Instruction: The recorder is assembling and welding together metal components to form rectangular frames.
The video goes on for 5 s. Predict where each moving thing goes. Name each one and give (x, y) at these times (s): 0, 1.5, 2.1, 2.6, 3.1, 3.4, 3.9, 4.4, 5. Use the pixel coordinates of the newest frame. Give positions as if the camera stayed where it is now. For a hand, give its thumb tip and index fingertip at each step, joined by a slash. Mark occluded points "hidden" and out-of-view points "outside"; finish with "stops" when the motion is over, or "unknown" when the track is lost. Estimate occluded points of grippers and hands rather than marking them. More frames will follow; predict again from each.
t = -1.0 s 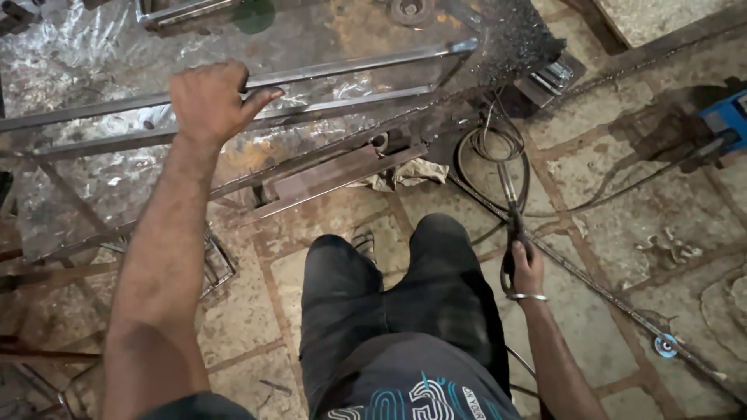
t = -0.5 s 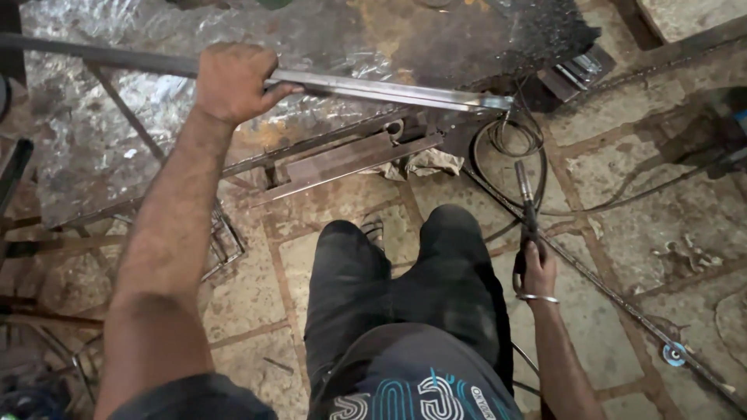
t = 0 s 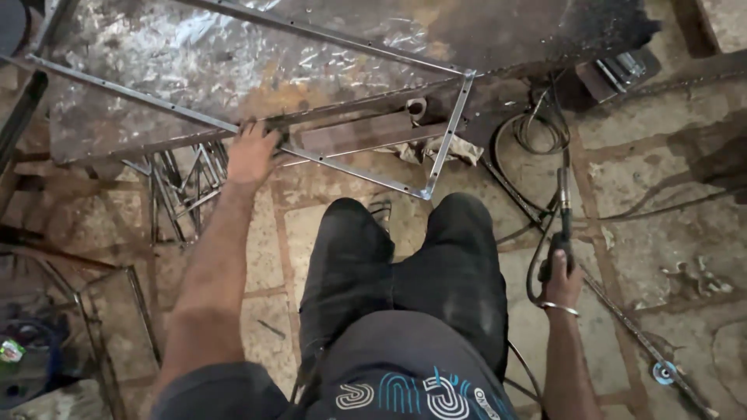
long rectangular steel frame: (247, 84) (238, 65) hidden hidden hidden hidden hidden hidden hidden
welding torch: (565, 224) (485, 184) (454, 166) (446, 161) stops
left hand: (283, 157)/(275, 135) (344, 108)/(317, 86) (363, 107)/(336, 103) (427, 141)/(376, 94) (431, 137)/(379, 113) (430, 136)/(380, 111) (424, 133)/(387, 103) (430, 132)/(383, 114) (435, 134)/(382, 103)
right hand: (560, 248)/(551, 254) (490, 212)/(492, 208) (461, 196)/(463, 192) (453, 189)/(459, 184) (452, 186)/(462, 179) (450, 186)/(464, 180) (453, 184)/(461, 178) (452, 183)/(459, 183) (452, 183)/(457, 185)

